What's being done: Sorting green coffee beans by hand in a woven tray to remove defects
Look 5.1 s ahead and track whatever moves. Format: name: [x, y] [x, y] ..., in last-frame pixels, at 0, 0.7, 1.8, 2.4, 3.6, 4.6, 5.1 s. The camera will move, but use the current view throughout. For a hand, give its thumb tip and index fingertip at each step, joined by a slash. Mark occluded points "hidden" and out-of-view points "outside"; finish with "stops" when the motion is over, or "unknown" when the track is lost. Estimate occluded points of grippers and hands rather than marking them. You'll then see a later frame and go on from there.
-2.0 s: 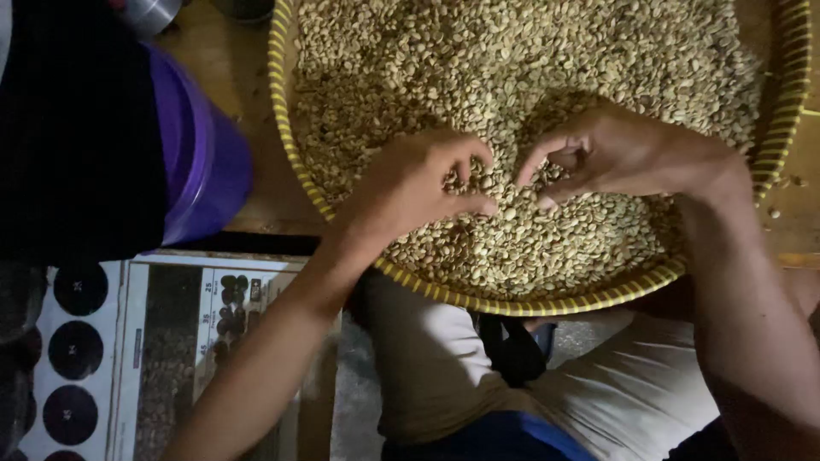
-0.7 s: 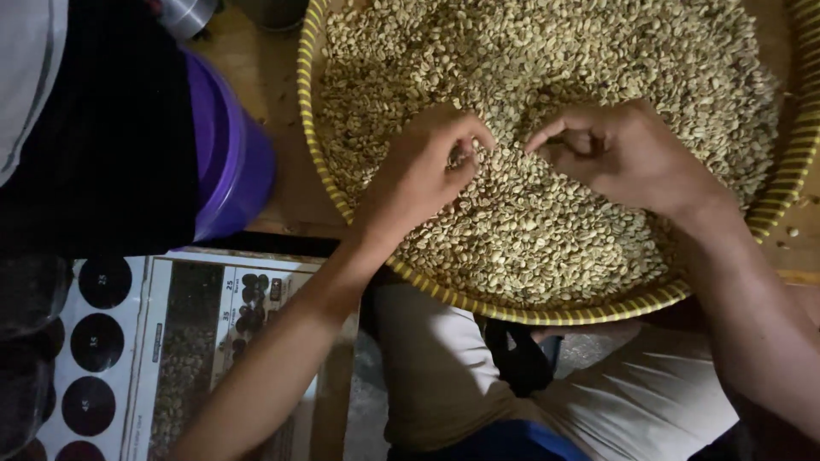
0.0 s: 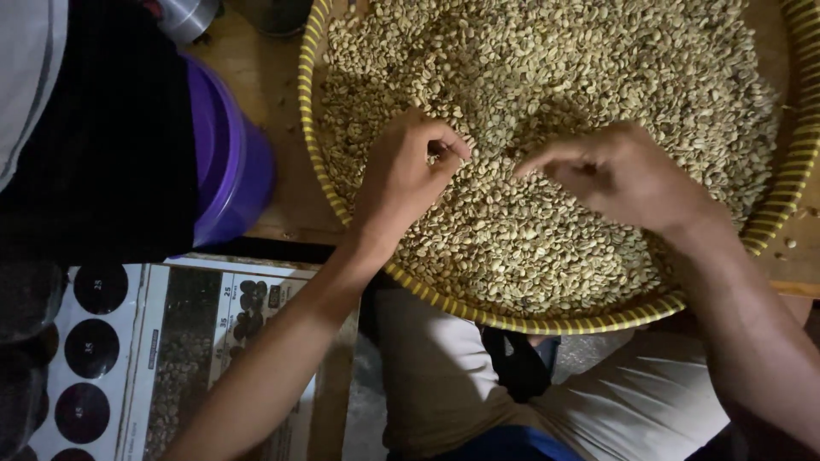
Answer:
left hand: [459, 153]/[458, 155] [485, 180]/[481, 171] [484, 187]/[494, 174] [485, 182]/[493, 173] [508, 176]/[497, 167] [494, 202]/[497, 181] [488, 177]/[499, 161]
right hand: [546, 175]/[520, 179] [534, 173]/[522, 164] [539, 172]/[530, 160] [542, 167]/[532, 157] [516, 191]/[521, 184] [586, 118]/[572, 147] [579, 115]/[600, 169]

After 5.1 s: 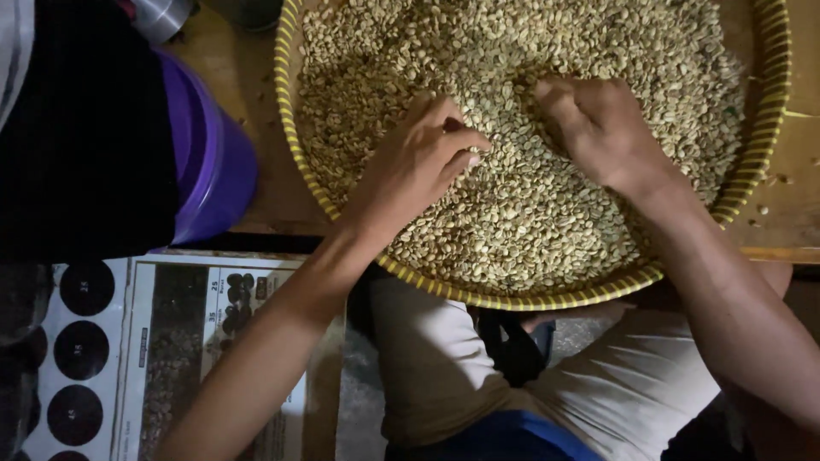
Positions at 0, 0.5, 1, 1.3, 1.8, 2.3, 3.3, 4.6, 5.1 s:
left hand: [467, 159]/[477, 143] [467, 150]/[461, 142] [450, 151]/[455, 140] [463, 162]/[469, 158] [472, 157]/[472, 154] [471, 134]/[482, 127] [488, 170]/[502, 173] [490, 161]/[488, 217] [437, 97]/[468, 103]
right hand: [549, 92]/[574, 144] [551, 82]/[543, 121] [554, 88]/[552, 140] [532, 105]/[543, 154] [527, 115]/[548, 158] [516, 121]/[509, 143] [553, 76]/[548, 112] [561, 78]/[549, 109] [611, 90]/[574, 103]

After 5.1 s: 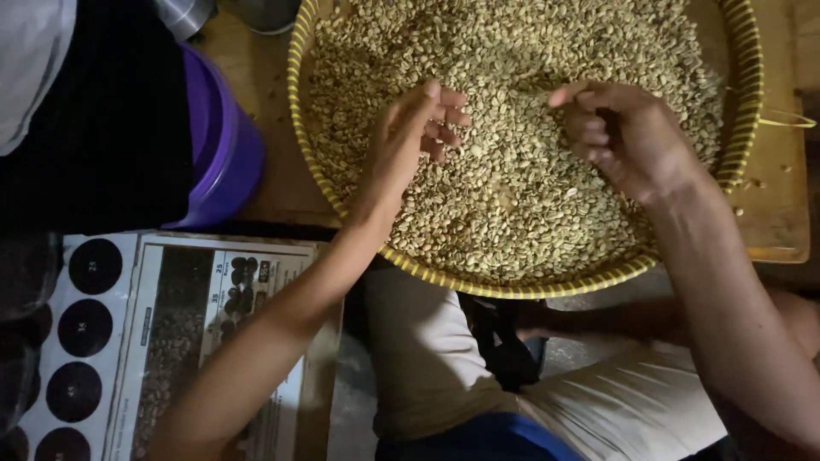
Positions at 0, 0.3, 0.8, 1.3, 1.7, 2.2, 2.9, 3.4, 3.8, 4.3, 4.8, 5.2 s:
left hand: [431, 92]/[460, 101] [447, 107]/[465, 116] [486, 196]/[488, 170] [445, 134]/[457, 124] [442, 135]/[454, 125] [447, 135]/[457, 127] [457, 157]/[461, 145] [478, 181]/[474, 167] [483, 193]/[489, 178] [492, 166]/[484, 158] [472, 133]/[471, 125] [483, 157]/[484, 138]
right hand: [589, 92]/[556, 103] [546, 161]/[532, 140] [511, 162]/[493, 134] [471, 127]/[465, 109] [491, 126]/[469, 102] [502, 137]/[477, 131] [497, 155]/[488, 149] [501, 158]/[488, 148] [498, 150]/[489, 144] [509, 138]/[497, 129] [481, 130]/[485, 127] [575, 69]/[570, 86]

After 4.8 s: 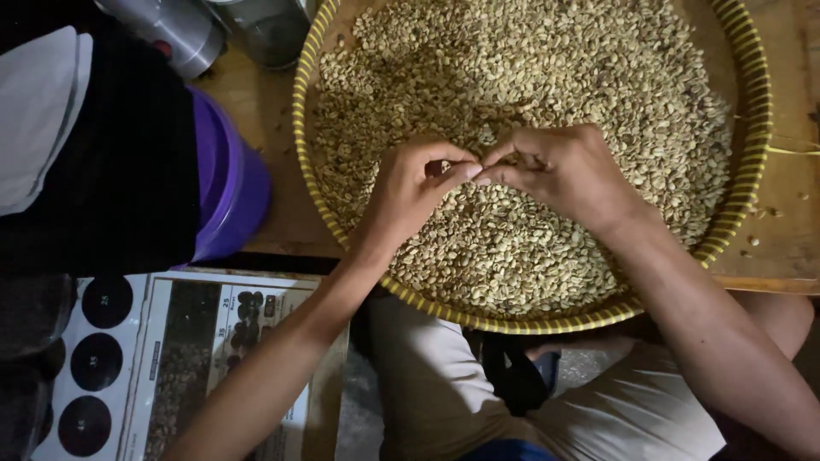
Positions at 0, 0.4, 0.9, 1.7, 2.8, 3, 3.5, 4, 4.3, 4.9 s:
left hand: [475, 171]/[474, 160] [487, 192]/[487, 173] [484, 187]/[484, 183] [469, 158]/[477, 148] [473, 162]/[523, 126] [488, 157]/[503, 142] [493, 174]/[499, 162] [504, 188]/[510, 178] [513, 206]/[516, 194] [502, 187]/[507, 171]
right hand: [484, 169]/[487, 165] [578, 109]/[573, 126] [549, 116]/[541, 142] [540, 138]/[523, 153] [624, 76]/[597, 62] [602, 83]/[579, 88] [543, 183]/[532, 170] [545, 206]/[532, 190] [544, 210]/[528, 199] [542, 199]/[530, 191]

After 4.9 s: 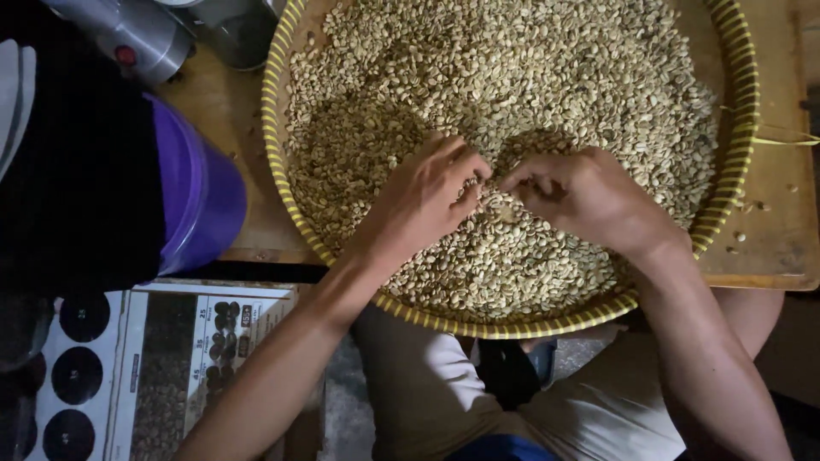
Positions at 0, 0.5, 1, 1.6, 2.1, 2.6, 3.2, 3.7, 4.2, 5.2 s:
left hand: [475, 189]/[479, 173] [446, 155]/[450, 146] [461, 167]/[461, 159] [472, 211]/[475, 206] [470, 229]/[480, 206] [479, 205]/[484, 196] [488, 201]/[489, 186] [493, 183]/[498, 187] [456, 139]/[486, 159] [395, 107]/[415, 112]
right hand: [514, 202]/[502, 194] [523, 177]/[499, 177] [497, 202]/[491, 188] [524, 179]/[514, 160] [531, 163]/[523, 154] [538, 185]/[526, 170] [496, 210]/[501, 207] [596, 138]/[594, 180] [590, 155]/[560, 168] [443, 140]/[462, 168]

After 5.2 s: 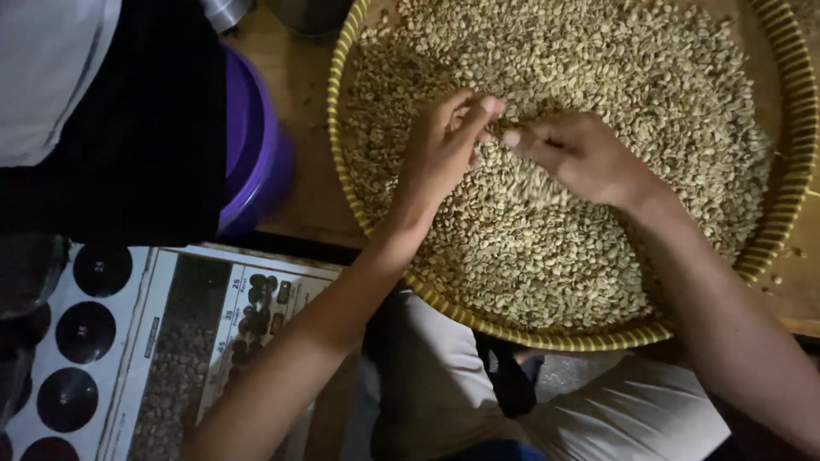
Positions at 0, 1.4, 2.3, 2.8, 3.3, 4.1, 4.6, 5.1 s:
left hand: [489, 102]/[497, 110] [535, 195]/[527, 191] [533, 158]/[528, 144] [545, 216]/[539, 209] [535, 229]/[534, 222] [543, 201]/[540, 190] [537, 242]/[529, 222] [542, 223]/[546, 200]
right hand: [522, 143]/[534, 175] [551, 137]/[576, 148] [556, 124]/[554, 165] [594, 104]/[599, 138] [579, 97]/[601, 150] [593, 117]/[606, 143] [585, 115]/[560, 127] [584, 113]/[566, 125]

